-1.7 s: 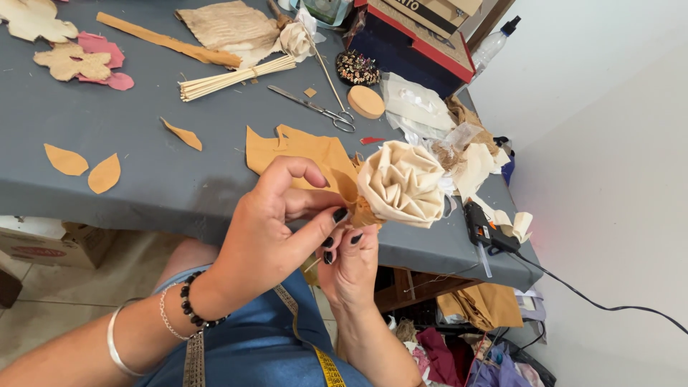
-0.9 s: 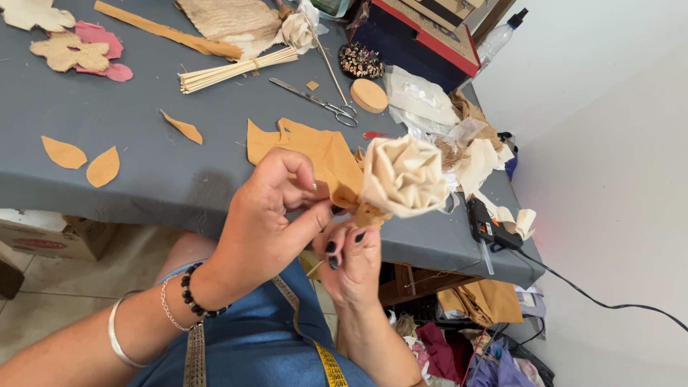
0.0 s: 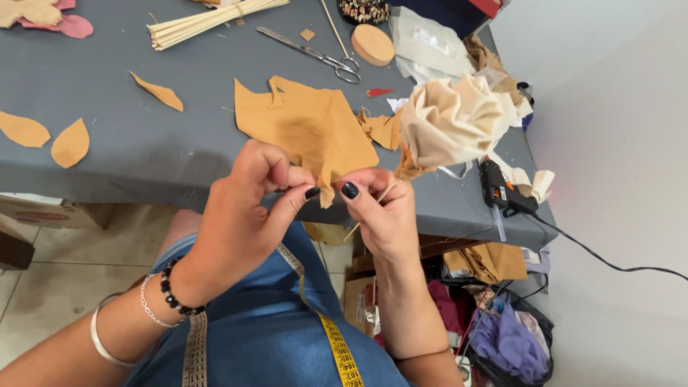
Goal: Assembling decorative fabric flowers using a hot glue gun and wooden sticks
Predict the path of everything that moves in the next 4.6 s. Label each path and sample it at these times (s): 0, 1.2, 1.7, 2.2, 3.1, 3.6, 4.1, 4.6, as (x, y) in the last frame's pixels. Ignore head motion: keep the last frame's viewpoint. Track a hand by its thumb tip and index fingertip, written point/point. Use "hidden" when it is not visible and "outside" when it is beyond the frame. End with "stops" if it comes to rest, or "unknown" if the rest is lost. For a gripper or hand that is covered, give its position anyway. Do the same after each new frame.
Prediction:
cream fabric rose on a wooden stick: (449, 126) (417, 134) (394, 115) (391, 120) (393, 126) (373, 130) stops
tan fabric leaf: (326, 186) (323, 184) (322, 192) (318, 194) (354, 187) (369, 186) (365, 186) (446, 174)
left hand: (301, 188)/(275, 186) (309, 198)/(310, 201) (304, 204)/(300, 196) (306, 210)/(323, 199) (337, 197)/(357, 180) (353, 197)/(374, 184) (349, 195)/(366, 181) (427, 183)/(448, 177)
right hand: (347, 187)/(339, 187) (331, 202)/(332, 202) (335, 202)/(335, 202) (334, 205)/(333, 206) (426, 172)/(420, 165) (408, 168)/(403, 159) (450, 222)/(442, 202) (518, 212)/(512, 174)

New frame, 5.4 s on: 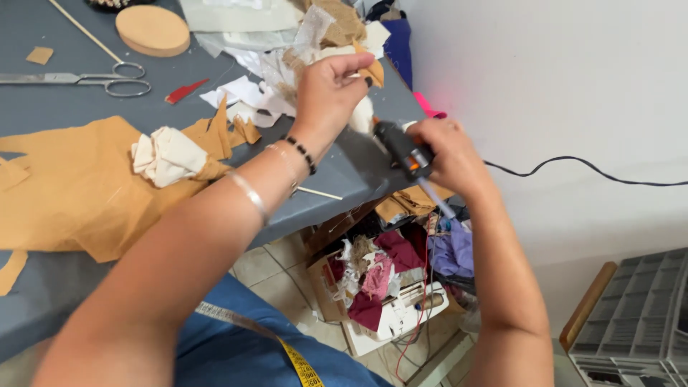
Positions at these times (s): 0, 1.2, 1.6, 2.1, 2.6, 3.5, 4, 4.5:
tan fabric leaf: (371, 67) (400, 96) (395, 98) (393, 103) (389, 101) (368, 99) (62, 258) (59, 294)
black hot glue gun: (405, 151) (432, 156) (428, 161) (426, 163) (426, 164) (423, 157) (381, 136) (378, 150)
left hand: (368, 81)/(370, 54) (385, 117)/(409, 92) (380, 117)/(402, 93) (377, 121)/(401, 99) (373, 120)/(398, 99) (352, 125)/(375, 95) (54, 306)/(53, 254) (48, 319)/(49, 279)
right hand: (407, 161)/(405, 136) (413, 167)/(424, 159) (407, 173)/(423, 163) (406, 172)/(423, 167) (404, 173)/(423, 168) (407, 168)/(421, 162) (401, 150)/(387, 109) (271, 180)/(272, 178)

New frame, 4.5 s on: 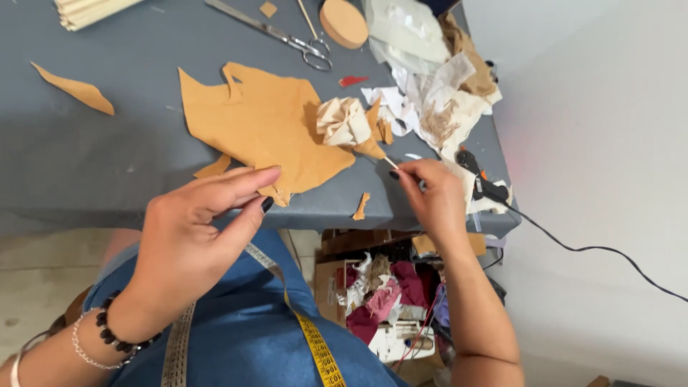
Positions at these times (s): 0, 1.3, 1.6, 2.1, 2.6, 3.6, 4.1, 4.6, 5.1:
cream fabric rose on a wooden stick: (345, 123) (387, 93) (401, 103) (370, 125) (348, 142) (354, 155) (353, 152) (392, 137) (351, 137)
tan fabric leaf: (274, 189) (333, 166) (341, 173) (296, 177) (284, 201) (282, 203) (300, 212) (299, 202) (298, 193)
left hand: (257, 204)/(276, 175) (322, 191)/(337, 128) (336, 225)/(301, 134) (293, 218)/(298, 200) (333, 252)/(307, 227) (286, 235)/(284, 241) (305, 286)/(301, 185) outside (290, 225)/(293, 218)
right hand: (397, 172)/(397, 171) (335, 196)/(332, 190) (335, 201)/(330, 198) (315, 213)/(316, 207) (295, 228)/(293, 225) (294, 226)/(298, 228) (291, 222)/(298, 222) (309, 225)/(305, 220) (282, 241)/(286, 243)

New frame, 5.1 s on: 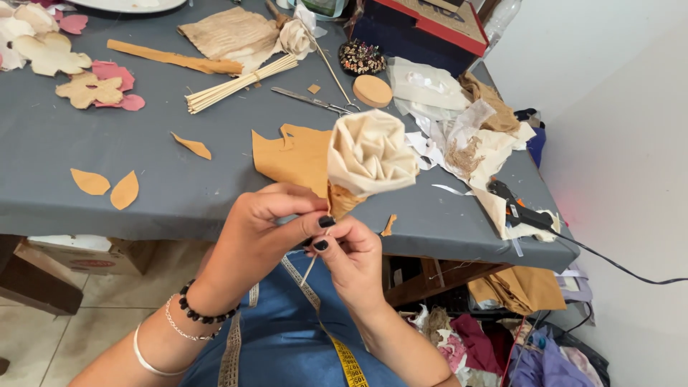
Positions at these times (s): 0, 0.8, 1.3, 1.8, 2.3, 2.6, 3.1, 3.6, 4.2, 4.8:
cream fabric rose on a wooden stick: (370, 156) (346, 155) (359, 158) (360, 165) (357, 163) (352, 169) (356, 167) (332, 190) (339, 169) (336, 180)
tan fabric leaf: (330, 197) (310, 198) (304, 190) (319, 195) (305, 201) (302, 204) (289, 208) (274, 204) (282, 195) (277, 203)
left hand: (324, 219)/(327, 217) (297, 209)/(302, 183) (297, 196)/(301, 193) (275, 204)/(285, 190) (277, 198)/(291, 194) (294, 212)/(304, 197) (280, 213)/(289, 206) (273, 212)/(279, 207) (275, 225)/(280, 195) (289, 222)/(296, 213)
right hand: (320, 238)/(325, 243) (313, 242)/(311, 240) (316, 242)/(316, 239) (315, 245)/(316, 242) (316, 247)/(319, 245) (312, 247)/(314, 245) (314, 246)/(315, 245) (305, 253)/(310, 250) (306, 245)/(307, 244) (302, 246)/(305, 248)

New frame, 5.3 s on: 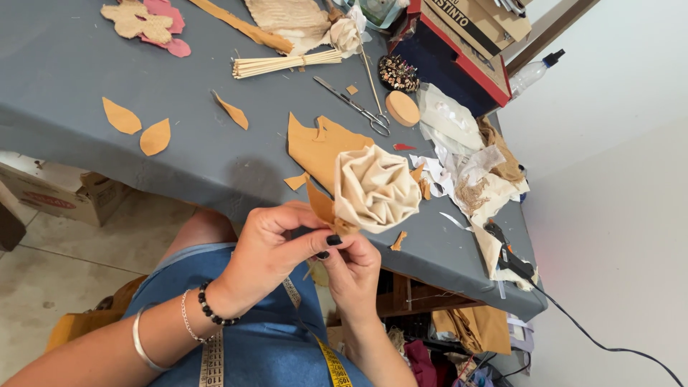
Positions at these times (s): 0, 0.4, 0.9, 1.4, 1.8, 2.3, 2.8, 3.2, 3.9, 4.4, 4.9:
cream fabric rose on a wooden stick: (375, 190) (375, 186) (359, 180) (334, 168) (382, 161) (382, 162) (334, 177) (317, 176) (295, 120) (299, 118) (304, 145)
tan fabric leaf: (320, 202) (323, 201) (316, 195) (300, 193) (380, 209) (351, 197) (293, 194) (280, 199) (278, 157) (275, 150) hidden
left hand: (335, 239)/(332, 232) (330, 233)/(323, 230) (325, 232)/(314, 231) (284, 236)/(280, 207) (202, 263)/(189, 225) (224, 271)/(219, 242) (275, 263)/(280, 241) (298, 242)/(304, 242) (289, 223)/(297, 211) (285, 225)/(290, 216) (291, 232)/(301, 222)
right hand: (322, 246)/(325, 249) (324, 242)/(331, 258) (301, 243)/(308, 247) (284, 249)/(289, 238) (333, 241)/(342, 236) (333, 239)/(346, 237) (296, 252)/(310, 250) (287, 256)/(300, 247) (298, 252)/(295, 240) (291, 245)/(289, 236) (288, 258)/(291, 253)

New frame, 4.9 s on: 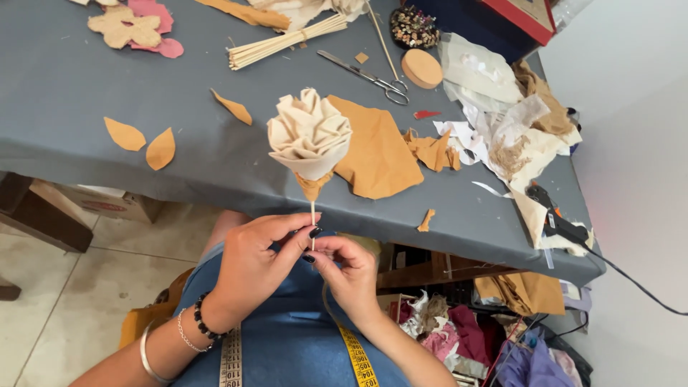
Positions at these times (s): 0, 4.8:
cream fabric rose on a wooden stick: (310, 135) (84, 217)
left hand: (307, 231)/(316, 219) (93, 263)/(83, 262)
right hand: (310, 254)/(313, 248) (297, 59)/(291, 67)

